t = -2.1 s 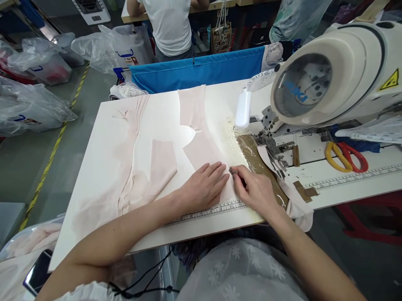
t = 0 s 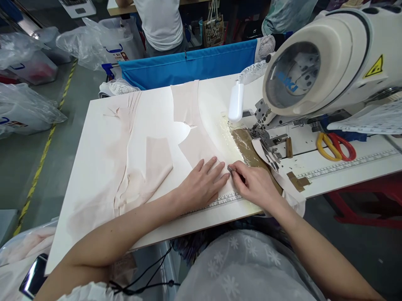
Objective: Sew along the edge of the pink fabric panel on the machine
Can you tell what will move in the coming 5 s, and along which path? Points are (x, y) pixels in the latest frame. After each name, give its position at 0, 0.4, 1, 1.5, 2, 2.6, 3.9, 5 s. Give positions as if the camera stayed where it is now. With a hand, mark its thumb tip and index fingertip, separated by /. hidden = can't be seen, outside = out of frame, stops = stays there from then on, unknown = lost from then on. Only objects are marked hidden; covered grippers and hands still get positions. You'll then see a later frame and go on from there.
pink fabric panel with binding strip: (199, 150) (200, 151) (200, 152) (191, 144) (191, 144) (188, 140) (202, 152) (194, 148)
small metal thread snips: (232, 169) (237, 172) (244, 182) (227, 164) (226, 163) (224, 163) (211, 152) (203, 144)
left hand: (219, 190)/(227, 175) (219, 190)/(228, 175) (220, 190)/(228, 176) (211, 177)/(218, 165) (213, 183)/(220, 168) (213, 175)/(217, 163) (196, 163)/(196, 150) (182, 151)/(178, 143)
right hand: (235, 172)/(230, 172) (240, 175)/(233, 170) (249, 184)/(241, 183) (231, 167)/(225, 165) (228, 166)/(222, 164) (229, 167)/(224, 165) (215, 154)/(212, 156) (206, 142)/(202, 144)

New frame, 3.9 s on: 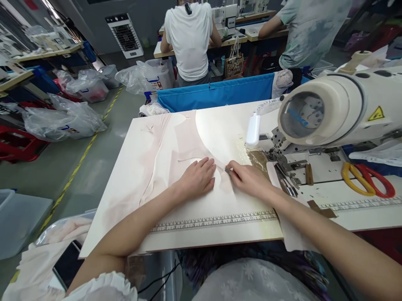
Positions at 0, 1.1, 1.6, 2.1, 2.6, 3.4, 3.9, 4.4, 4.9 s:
pink fabric panel with binding strip: (220, 168) (213, 164) (212, 165) (208, 162) (209, 164) (215, 165) (220, 170) (220, 168) (225, 172)
small metal thread snips: (229, 169) (223, 161) (220, 163) (211, 159) (213, 161) (219, 166) (228, 174) (224, 169) (235, 178)
left hand: (214, 178)/(214, 166) (202, 165)/(199, 157) (203, 173)/(204, 162) (205, 177)/(206, 163) (206, 178)/(207, 163) (211, 185)/(213, 169) (213, 181)/(214, 172) (217, 187)/(221, 175) (217, 188)/(220, 176)
right hand: (232, 171)/(229, 173) (225, 159)/(221, 161) (220, 165)/(217, 164) (212, 160)/(209, 159) (214, 164)/(213, 164) (220, 167)/(217, 167) (232, 175)/(228, 176) (227, 172)/(222, 171) (237, 179)/(233, 179)

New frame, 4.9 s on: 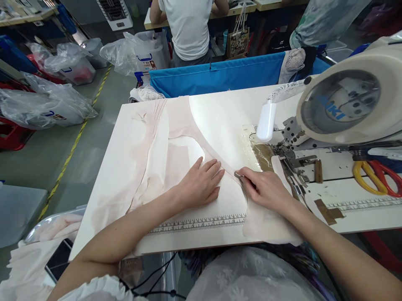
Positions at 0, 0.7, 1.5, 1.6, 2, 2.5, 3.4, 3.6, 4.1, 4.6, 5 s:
pink fabric panel with binding strip: (227, 169) (229, 168) (233, 172) (233, 171) (230, 170) (227, 168) (235, 173) (235, 174) (237, 176) (225, 170) (226, 170)
small metal thread snips: (239, 176) (234, 171) (247, 165) (251, 165) (242, 166) (232, 169) (240, 175) (241, 176) (248, 183) (228, 162) (229, 162)
left hand: (218, 186)/(222, 172) (224, 189)/(229, 176) (223, 190)/(228, 176) (222, 189)/(228, 176) (223, 190)/(228, 176) (223, 190)/(228, 175) (225, 195)/(233, 179) (225, 194)/(233, 179) (226, 195)/(234, 181) (220, 179)/(224, 169) (221, 180)/(224, 169)
right hand: (241, 177)/(236, 176) (238, 173)/(231, 171) (251, 169)/(243, 161) (251, 169)/(246, 165) (244, 167)/(242, 171) (233, 171)/(230, 171) (243, 178)/(238, 176) (244, 179)/(238, 176) (253, 186)/(246, 187) (231, 166)/(229, 166) (230, 165)/(227, 164)

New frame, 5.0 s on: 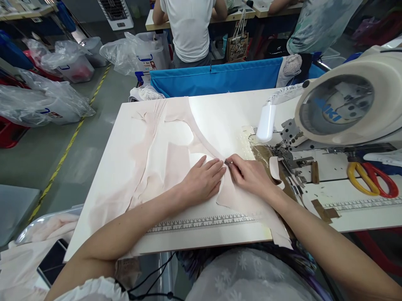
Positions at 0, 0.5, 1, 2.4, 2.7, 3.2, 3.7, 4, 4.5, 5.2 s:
pink fabric panel with binding strip: (226, 170) (229, 172) (222, 169) (224, 169) (223, 169) (224, 170) (225, 170) (229, 172) (229, 171) (234, 173)
small metal thread snips: (229, 162) (238, 171) (226, 158) (226, 158) (224, 156) (229, 158) (228, 161) (238, 168) (231, 162) (241, 165)
left hand: (221, 180)/(224, 169) (221, 180)/(224, 169) (218, 174)/(220, 163) (218, 176)/(220, 163) (219, 176)/(220, 162) (218, 176)/(220, 162) (217, 178)/(221, 164) (218, 178)/(223, 165) (223, 179)/(226, 167) (222, 180)/(227, 168)
right hand: (230, 165)/(227, 164) (240, 171)/(238, 173) (228, 160)/(224, 159) (228, 159)/(224, 160) (225, 158)/(221, 157) (232, 158)/(229, 158) (230, 163)/(227, 162) (240, 168)/(236, 169) (235, 163)/(230, 163) (245, 166)/(238, 167)

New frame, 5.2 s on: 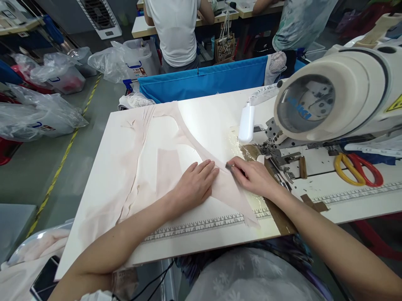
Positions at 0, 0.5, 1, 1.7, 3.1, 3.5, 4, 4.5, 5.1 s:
pink fabric panel with binding strip: (223, 175) (222, 177) (212, 166) (210, 166) (216, 172) (208, 168) (208, 161) (223, 149) (248, 201)
small metal thread snips: (229, 166) (227, 168) (222, 161) (211, 157) (228, 160) (298, 179) hidden hidden hidden
left hand: (211, 182)/(217, 170) (211, 183)/(219, 170) (202, 171)/(209, 160) (205, 174)/(208, 162) (208, 178)/(216, 165) (205, 160)/(213, 158) (205, 150)/(208, 151) (216, 154)/(215, 149) (261, 207)/(248, 203)
right hand: (233, 167)/(227, 168) (229, 169)/(225, 169) (226, 165)/(223, 165) (213, 158)/(211, 158) (230, 162)/(227, 166) (303, 182)/(288, 176) (359, 136)/(340, 147) (322, 218)/(296, 203) (252, 195)/(244, 193)

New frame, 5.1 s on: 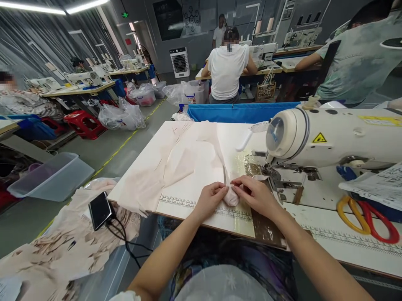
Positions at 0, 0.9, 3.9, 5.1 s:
pink fabric panel with binding strip: (229, 188) (230, 189) (205, 198) (190, 197)
left hand: (232, 186)/(230, 192) (233, 188)/(232, 195) (180, 225)/(180, 225) (155, 229)/(154, 238)
right hand: (234, 186)/(230, 186) (235, 189)/(233, 193) (276, 203)/(272, 208) (245, 124)/(244, 133)

